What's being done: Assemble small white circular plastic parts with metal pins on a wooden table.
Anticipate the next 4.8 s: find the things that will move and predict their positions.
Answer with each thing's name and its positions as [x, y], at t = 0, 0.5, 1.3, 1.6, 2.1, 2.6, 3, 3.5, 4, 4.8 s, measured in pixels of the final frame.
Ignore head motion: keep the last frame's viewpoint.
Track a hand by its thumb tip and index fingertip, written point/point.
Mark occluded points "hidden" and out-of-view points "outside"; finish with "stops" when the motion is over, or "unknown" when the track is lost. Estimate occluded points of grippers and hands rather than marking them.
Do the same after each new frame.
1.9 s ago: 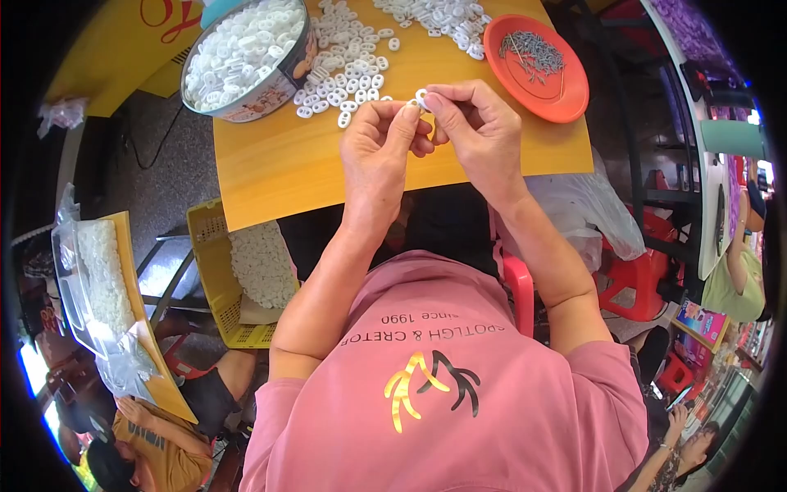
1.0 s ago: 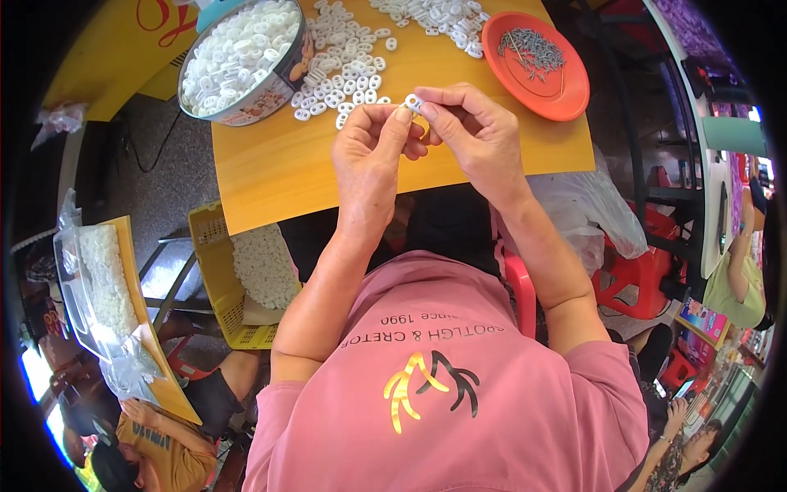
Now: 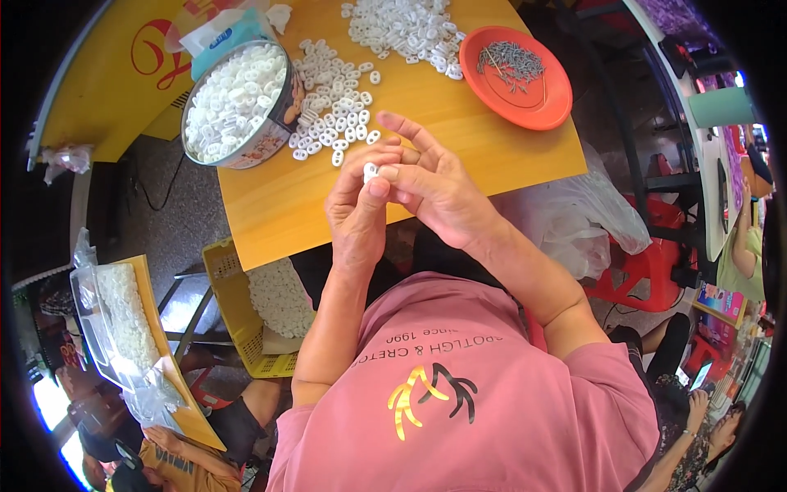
white oval plastic base piece: [370, 175] [304, 189] hidden hidden hidden hidden hidden hidden hidden hidden
white oval two-hole plastic piece: [370, 171] [304, 186] hidden hidden hidden hidden hidden hidden hidden hidden
white oval plastic base piece: hidden hidden [394, 80] [397, 89] [423, 133] [438, 135] [437, 136] [442, 137] [437, 134] [428, 138]
small metal pins: hidden hidden hidden hidden hidden hidden hidden hidden [523, 90] [434, 133]
left hand: [381, 178]/[394, 157] [320, 187]/[311, 163] [217, 280]/[191, 283] [309, 193]/[302, 171] [413, 142]/[419, 125] [435, 140]/[436, 136] [433, 138]/[433, 136] [436, 145]/[434, 138] [433, 142]/[430, 130] [425, 140]/[426, 133]
right hand: [390, 170]/[384, 123] [382, 130]/[373, 106] [401, 80]/[405, 74] [406, 90]/[402, 82] [437, 129]/[427, 125] [455, 137]/[457, 133] [529, 92]/[530, 89] [519, 92]/[523, 88] [533, 91]/[537, 89] [445, 134]/[437, 129]

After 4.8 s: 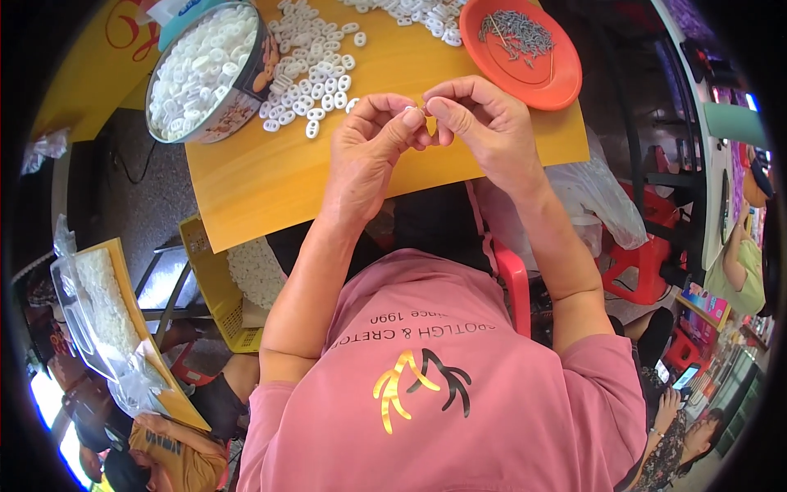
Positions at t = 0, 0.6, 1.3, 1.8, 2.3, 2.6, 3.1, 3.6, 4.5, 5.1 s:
white oval plastic base piece: [417, 109] [409, 102] [409, 108] [408, 110] [405, 103] [407, 105] [407, 113] [405, 114] [334, 148] [368, 131]
white oval two-hole plastic piece: [352, 106] [352, 106] [352, 106] [352, 106] [352, 106] [352, 106] [352, 106] [352, 106] [354, 108] [373, 92]
small metal pins: [424, 105] [421, 106] [417, 107] [417, 112] [419, 105] [419, 101] [414, 112] [386, 124] [342, 145] [377, 127]
left hand: [412, 112]/[415, 104] [407, 111]/[414, 97] [408, 114]/[407, 111] [407, 116]/[405, 114] [406, 107]/[405, 108] [407, 109]/[408, 111] [405, 115]/[407, 121] [408, 116]/[407, 119] [331, 153]/[336, 150] [364, 137]/[367, 132]
right hand: [437, 107]/[427, 100] [424, 104]/[426, 97] [435, 101]/[423, 100] [426, 105]/[422, 104] [419, 99]/[415, 102] [434, 96]/[430, 89] [426, 112]/[430, 103] [415, 114]/[424, 111] [360, 110]/[365, 98] [381, 88]/[372, 78]

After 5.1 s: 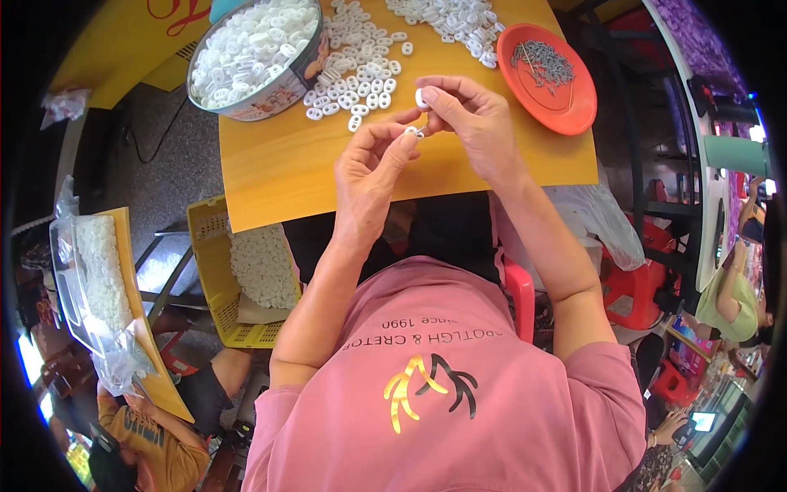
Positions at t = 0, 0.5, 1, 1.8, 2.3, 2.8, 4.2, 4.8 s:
white oval plastic base piece: [413, 132] [411, 122] [420, 126] [413, 125] [415, 125] [413, 124] [390, 150] [227, 201]
white oval two-hole plastic piece: [421, 97] [436, 108] [435, 115] [437, 113] [433, 115] [430, 118] [394, 146] [227, 199]
left hand: [410, 136]/[411, 132] [408, 125]/[410, 122] [419, 127]/[416, 128] [411, 126]/[411, 131] [415, 124]/[412, 128] [413, 126]/[411, 129] [392, 154]/[419, 139] [238, 196]/[235, 181]
right hand: [429, 94]/[419, 85] [443, 112]/[443, 104] [449, 116]/[442, 105] [452, 113]/[444, 100] [446, 117]/[439, 105] [444, 119]/[438, 107] [413, 148]/[409, 99] [431, 76]/[429, 60]

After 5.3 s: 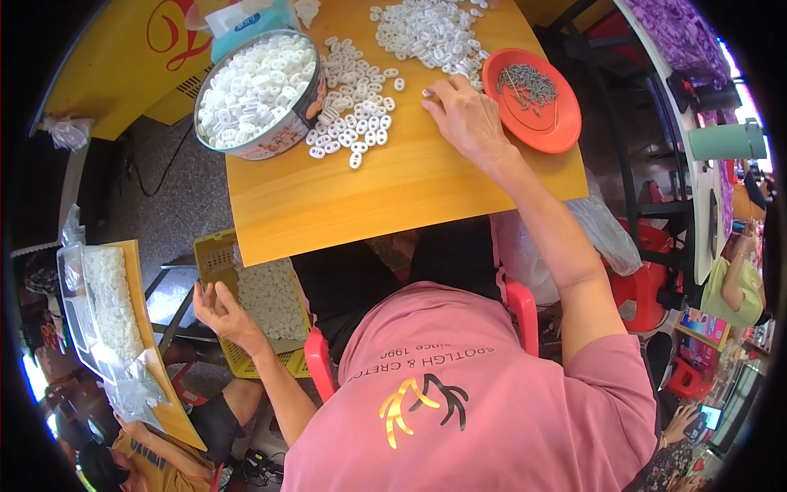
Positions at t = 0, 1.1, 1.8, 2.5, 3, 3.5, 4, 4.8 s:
white oval plastic base piece: [427, 92] [432, 140] [454, 145] [457, 156] [455, 149] [450, 149] [450, 153] [441, 157]
left hand: [219, 285]/[197, 283] [428, 146]/[432, 137] [450, 147]/[448, 144] [452, 158]/[451, 152] [448, 146]/[447, 144] [444, 151]/[444, 141] [450, 154]/[445, 151] [445, 161]/[438, 160]
right hand: [430, 102]/[437, 93] [445, 141]/[440, 142] [491, 148]/[491, 145] [524, 109]/[527, 109] [530, 110]/[523, 102] [472, 140]/[460, 134] [465, 144]/[455, 144] [449, 152]/[454, 154]

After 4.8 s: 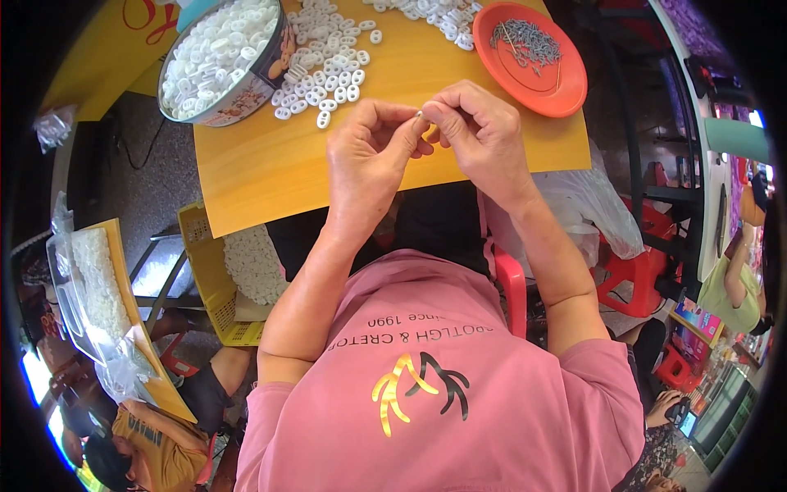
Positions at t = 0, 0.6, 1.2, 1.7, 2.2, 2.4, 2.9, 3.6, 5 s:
white oval plastic base piece: [419, 114] [404, 110] [404, 111] [401, 115] [396, 108] [398, 112] [383, 115] [368, 107] [386, 118]
white oval two-hole plastic piece: [375, 37] [375, 37] [375, 37] [375, 37] [375, 37] [375, 37] [375, 37] [392, 61] [399, 104]
small metal pins: [423, 107] [415, 106] [410, 112] [407, 117] [403, 108] [404, 114] [391, 114] [375, 102] [395, 117]
left hand: [423, 119]/[416, 118] [401, 114]/[399, 109] [404, 114]/[398, 108] [401, 119]/[398, 116] [394, 110]/[393, 109] [397, 114]/[395, 113] [381, 120]/[380, 115] [364, 110]/[367, 107] [384, 120]/[386, 119]
right hand: [428, 110]/[435, 111] [430, 108]/[428, 102] [417, 114]/[420, 113] [417, 114]/[426, 110] [412, 111]/[417, 108] [413, 110]/[420, 108] [399, 103]/[403, 106] [400, 54]/[395, 65] [412, 102]/[409, 96]

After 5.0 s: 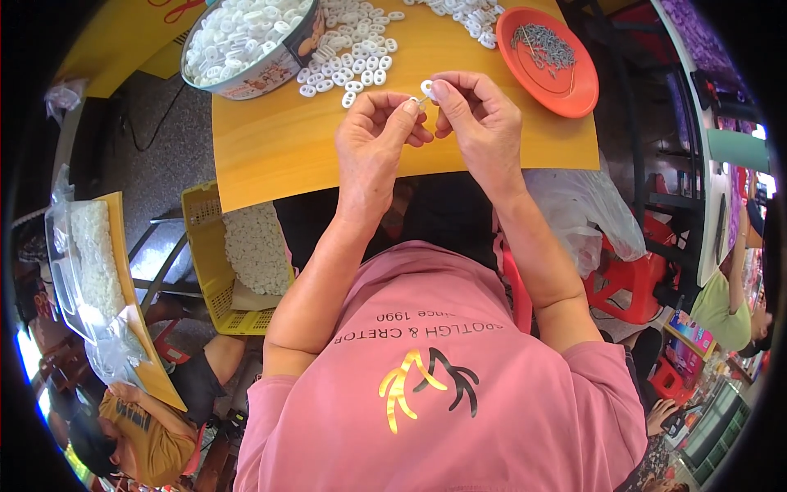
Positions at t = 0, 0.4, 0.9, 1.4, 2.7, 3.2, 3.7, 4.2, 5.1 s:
white oval plastic base piece: [413, 101] [410, 100] [413, 99] [414, 98] [402, 114] [376, 103] [242, 159] hidden hidden
white oval two-hole plastic piece: [428, 89] [429, 90] [421, 94] [423, 89] [406, 108] [377, 97] [241, 156] hidden hidden
white oval plastic base piece: hidden hidden hidden hidden hidden hidden hidden [399, 17] [438, 67]
left hand: [412, 102]/[412, 103] [410, 101]/[408, 103] [413, 99]/[409, 100] [412, 99]/[410, 99] [397, 116]/[431, 101] [376, 109]/[407, 98] [225, 162]/[245, 132] [211, 251]/[205, 245] [411, 21]/outside
right hand: [440, 87]/[436, 83] [441, 88]/[437, 83] [434, 97]/[433, 90] [435, 95]/[429, 88] [422, 111]/[423, 65] [399, 111]/[392, 63] [413, 61]/[403, 55] [406, 19]/[409, 14] [446, 73]/[448, 69]

